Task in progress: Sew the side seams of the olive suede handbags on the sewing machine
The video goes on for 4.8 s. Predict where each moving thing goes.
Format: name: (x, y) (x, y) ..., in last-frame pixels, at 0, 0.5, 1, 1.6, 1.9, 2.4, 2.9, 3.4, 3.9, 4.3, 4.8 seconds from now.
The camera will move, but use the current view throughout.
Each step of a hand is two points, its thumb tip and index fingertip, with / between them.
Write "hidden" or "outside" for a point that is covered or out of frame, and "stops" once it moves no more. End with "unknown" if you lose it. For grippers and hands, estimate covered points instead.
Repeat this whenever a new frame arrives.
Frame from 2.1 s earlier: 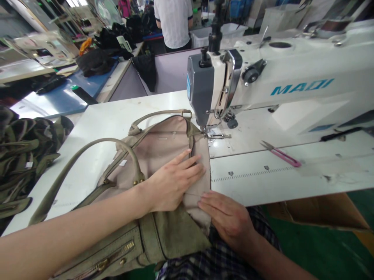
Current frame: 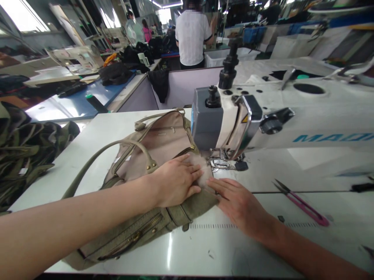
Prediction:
olive suede handbag: (149, 183) (152, 172) (147, 214) (145, 209) (148, 212) (145, 214) (146, 217) (154, 199) (155, 177) (155, 171) (157, 154)
left hand: (200, 188)/(204, 172) (194, 166)/(188, 164) (196, 248)/(193, 236) outside/(194, 239) outside/(209, 252) outside/(192, 242) (199, 278)/(203, 254) (205, 237)/(208, 219) (201, 233)/(205, 207) (204, 215)/(207, 196) (201, 184)/(203, 170)
right hand: (215, 198)/(206, 195) (211, 190)/(202, 189) (218, 247)/(204, 250) outside/(198, 273) outside/(195, 279) outside outside (220, 229)/(213, 234) (223, 219)/(207, 209) (223, 207)/(206, 198) (218, 192)/(206, 176)

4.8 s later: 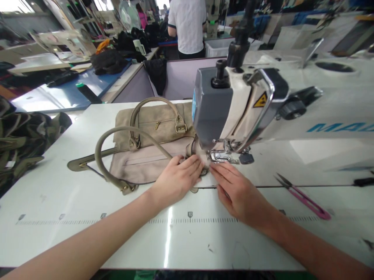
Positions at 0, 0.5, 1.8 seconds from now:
olive suede handbag: (155, 146) (152, 136) (27, 232)
left hand: (202, 178)/(203, 164) (203, 163)/(200, 154) outside
right hand: (218, 186)/(206, 170) (220, 187)/(208, 174) (143, 187)/(154, 200)

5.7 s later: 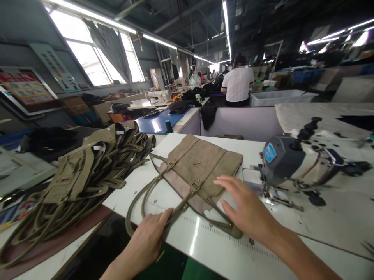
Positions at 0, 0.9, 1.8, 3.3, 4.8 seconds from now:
olive suede handbag: (196, 171) (165, 174) (186, 211) (190, 209) (218, 202)
left hand: (153, 238)/(171, 212) (173, 94)/(170, 87) (216, 207)/(237, 197) (231, 202)/(240, 200) (260, 189)/(259, 184)
right hand: (223, 198)/(211, 187) (226, 173)/(222, 178) (250, 225)/(241, 212) (259, 267)/(241, 258) (300, 274)/(270, 261)

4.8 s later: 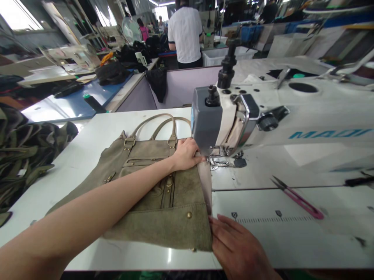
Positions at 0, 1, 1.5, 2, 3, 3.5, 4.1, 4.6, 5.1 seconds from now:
olive suede handbag: (152, 194) (156, 184) (154, 183) (125, 209) (133, 217) (131, 218) (140, 213) (137, 219) (142, 206)
left hand: (202, 159)/(202, 154) (180, 145)/(190, 145) (175, 151)/(183, 153) unknown
right hand: (222, 245)/(202, 237) (217, 217)/(208, 223) (216, 222)/(207, 232) (218, 255)/(194, 236) (204, 242)/(199, 249) (205, 234)/(191, 232) (209, 252)/(194, 243) (219, 259)/(200, 250) (222, 236)/(206, 227)

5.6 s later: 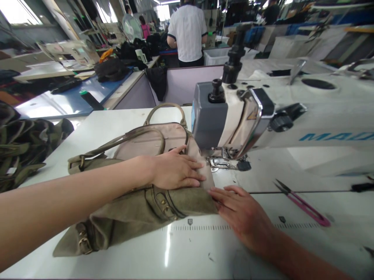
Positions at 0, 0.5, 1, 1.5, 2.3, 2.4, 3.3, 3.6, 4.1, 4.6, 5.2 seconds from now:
olive suede handbag: (143, 187) (140, 187) (139, 224) (145, 215) (142, 216) (143, 216) (146, 204) (147, 189) (147, 201) (145, 210) (144, 210)
left hand: (199, 183)/(206, 180) (194, 271)/outside (185, 205)/(194, 177) (185, 183)/(178, 193) (188, 206)/(204, 184) (187, 206)/(204, 184) (193, 191)/(204, 171) (193, 176)/(202, 159) outside/(223, 275) (212, 224)/(203, 197) (197, 218)/(207, 201)
right hand: (220, 205)/(205, 203) (216, 196)/(201, 191) (223, 214)/(204, 199) (212, 203)/(194, 192) (214, 226)/(199, 220) (214, 224)/(199, 219) (214, 208)/(201, 201) (213, 189)/(200, 186) (212, 206)/(202, 207) (214, 252)/(204, 259) (220, 278)/(199, 267)

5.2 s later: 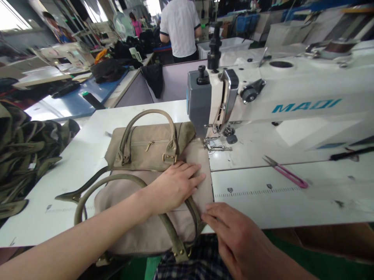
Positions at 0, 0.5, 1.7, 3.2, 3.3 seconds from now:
olive suede handbag: (152, 183) (150, 184) (158, 142) (108, 208) (109, 209)
left hand: (197, 188)/(205, 176) (198, 261)/(202, 203) (194, 173)/(200, 158) (144, 158)/(145, 143) (141, 161)/(145, 151)
right hand: (216, 225)/(199, 221) (220, 221)/(209, 224) (213, 172)/(203, 161) unknown

